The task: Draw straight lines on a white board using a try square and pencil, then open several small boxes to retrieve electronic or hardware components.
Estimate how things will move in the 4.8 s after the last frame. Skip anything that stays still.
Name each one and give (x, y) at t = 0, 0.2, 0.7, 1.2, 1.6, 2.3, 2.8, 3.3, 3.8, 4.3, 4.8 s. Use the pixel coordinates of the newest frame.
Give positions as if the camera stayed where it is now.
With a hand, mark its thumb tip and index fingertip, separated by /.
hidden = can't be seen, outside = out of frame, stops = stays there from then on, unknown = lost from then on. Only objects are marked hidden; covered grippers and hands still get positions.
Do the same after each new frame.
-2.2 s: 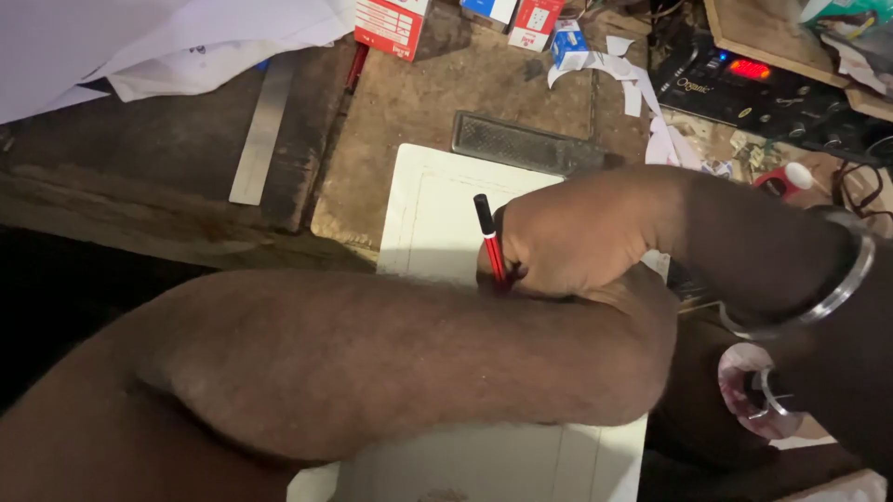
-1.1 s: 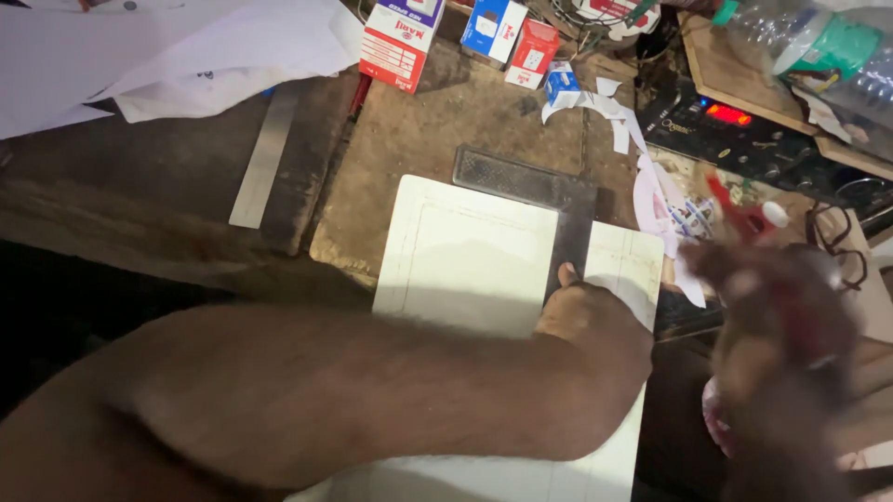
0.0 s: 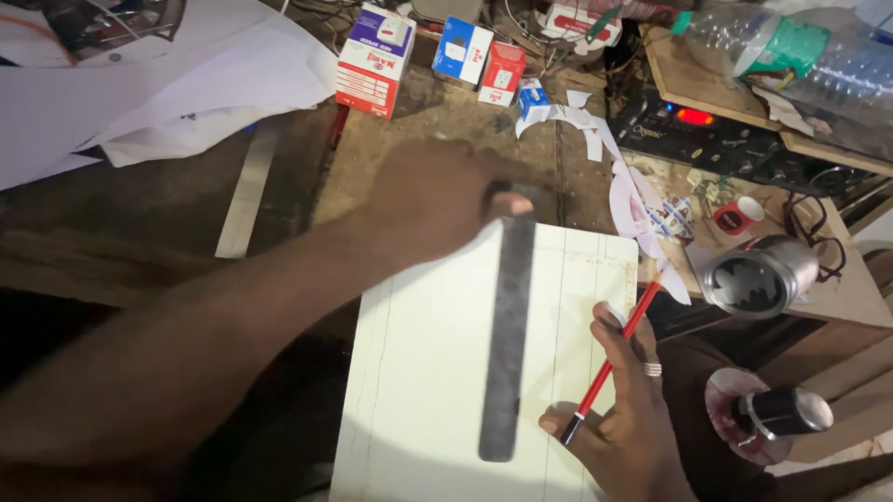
red pencil with black end: (614, 356) (614, 354) (596, 373) (542, 399) (547, 392) (548, 386) stops
left hand: (528, 217)/(515, 178) (508, 192)/(468, 178) (511, 186)/(475, 171) (513, 195)/(495, 171) (513, 195)/(505, 170) (513, 195)/(500, 171) (498, 173)/(460, 157) (488, 359)/(483, 275) (475, 399)/(483, 272) (487, 248)/(472, 171) (505, 320)/(490, 233)
right hand: (548, 414)/(601, 324) (551, 410)/(599, 323) (544, 431)/(577, 347) (497, 474)/(520, 399) (497, 460)/(525, 393) (500, 452)/(533, 393) stops

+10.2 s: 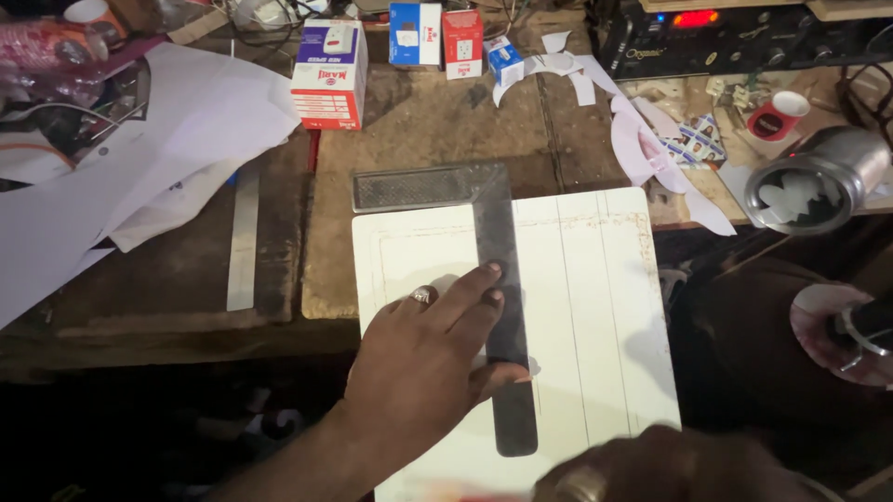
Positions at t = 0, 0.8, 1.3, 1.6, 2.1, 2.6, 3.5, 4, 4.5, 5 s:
red pencil with black end: (481, 492) (767, 324) (748, 346) (741, 360) (717, 377) (597, 414) (732, 351) (706, 384) (675, 398) (661, 404)
left hand: (523, 387)/(489, 306) (518, 378)/(479, 303) (517, 384)/(478, 303) (518, 387)/(479, 308) (517, 392)/(480, 310) (515, 398)/(480, 311) (506, 416)/(480, 305) stops
right hand: outside (768, 359)/(768, 316) (749, 369)/(788, 289) (735, 377)/(742, 324) (652, 378)/(683, 349) (557, 450)/(567, 390) (722, 366)/(734, 310) (739, 376)/(728, 370) (734, 397)/(727, 389) (733, 403)/(730, 392)

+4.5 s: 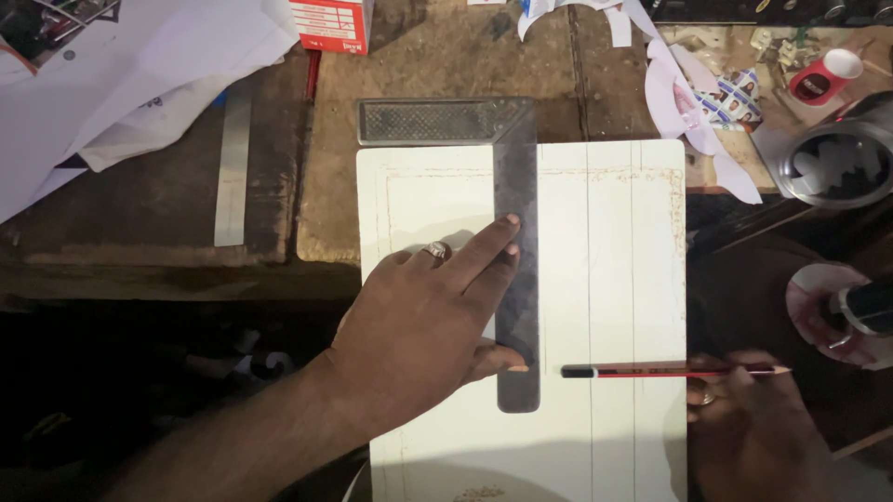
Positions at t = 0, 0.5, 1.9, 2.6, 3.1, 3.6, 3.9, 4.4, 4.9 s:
red pencil with black end: (675, 370) (656, 373) (682, 301) (647, 207) (647, 442) (658, 453) (625, 458) (632, 399) (611, 356)
left hand: (514, 386)/(496, 261) (512, 385)/(494, 259) (513, 381)/(489, 264) (511, 379)/(493, 262) (510, 375)/(484, 272) (507, 368)/(478, 275) (507, 364)/(481, 270) (507, 367)/(488, 266) (497, 351)/(486, 269)
right hand: (736, 375)/(731, 366) (731, 380)/(730, 368) (751, 316)/(770, 315) (717, 214)/(718, 200) (662, 468)/(636, 446) (618, 429)/(602, 407) (593, 438)/(589, 413) (578, 346)/(573, 320) (562, 318)/(560, 275)

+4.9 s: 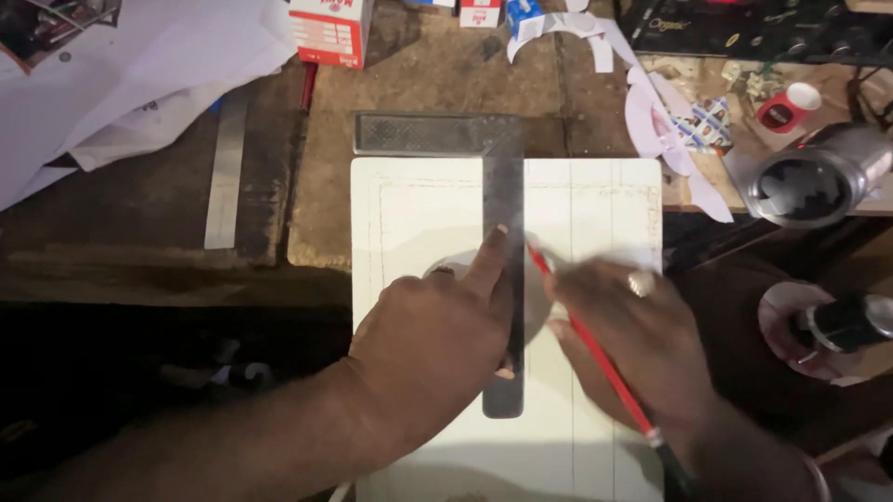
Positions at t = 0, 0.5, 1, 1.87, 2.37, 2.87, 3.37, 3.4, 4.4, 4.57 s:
red pencil with black end: (603, 360) (615, 475) (606, 233) (362, 296) (402, 166) (478, 209) (546, 248) (545, 246) (674, 176) (676, 173)
dark metal try square: (502, 198) (507, 193) (501, 194) (421, 139) (448, 224) (460, 208) (469, 187) (468, 186) (220, 208) (159, 216)
white rectangular board: (508, 333) (508, 333) (508, 333) (508, 333) (508, 333) (508, 333) (508, 333) (508, 333) (514, 319) (516, 314)
left hand: (494, 355)/(485, 276) (492, 355)/(487, 271) (477, 340)/(491, 276) (459, 373)/(494, 324) (465, 398)/(509, 337) (490, 384)/(517, 321) (483, 353)/(490, 311) (481, 348)/(488, 304) (262, 193)/(287, 238) (215, 212)/(250, 246)
right hand: (557, 324)/(555, 282) (582, 479)/(581, 432) (558, 211)/(554, 176) (378, 326)/(388, 335) (414, 214)/(509, 190) unknown

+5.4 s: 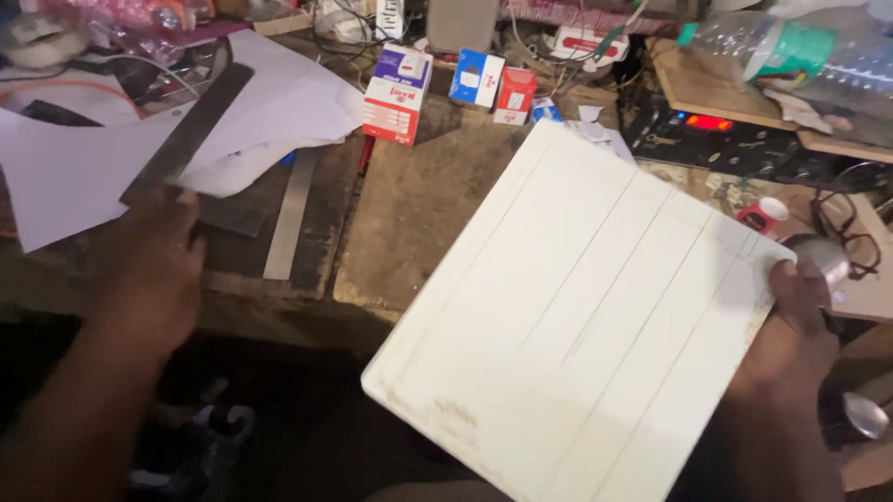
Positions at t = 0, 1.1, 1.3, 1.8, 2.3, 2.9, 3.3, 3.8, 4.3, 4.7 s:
red pencil with black end: (826, 318) (674, 430) (589, 425) (511, 356) (507, 339) (513, 332) (515, 336) (557, 342) (599, 341) (630, 339)
white rectangular board: (579, 318) (516, 195) (528, 201) (524, 203) (521, 204) (513, 202) (517, 203) (525, 211) (510, 211) (500, 216)
left hand: (192, 221)/(182, 193) (369, 191)/(390, 156) (385, 195)/(409, 161) (384, 207)/(402, 173) (382, 210)/(402, 174) (376, 213)/(399, 167) (377, 215)/(401, 170) (381, 224)/(394, 184) (363, 227)/(384, 196) (360, 224)/(371, 187)
right hand: (779, 270)/(764, 245) (726, 375)/(700, 366) (603, 435)/(564, 415) (509, 379)/(492, 365) (510, 375)/(495, 364) (507, 377)/(495, 371) (510, 378)/(496, 371) (552, 378)/(540, 371) (598, 370)/(584, 366) (625, 368)/(607, 359)

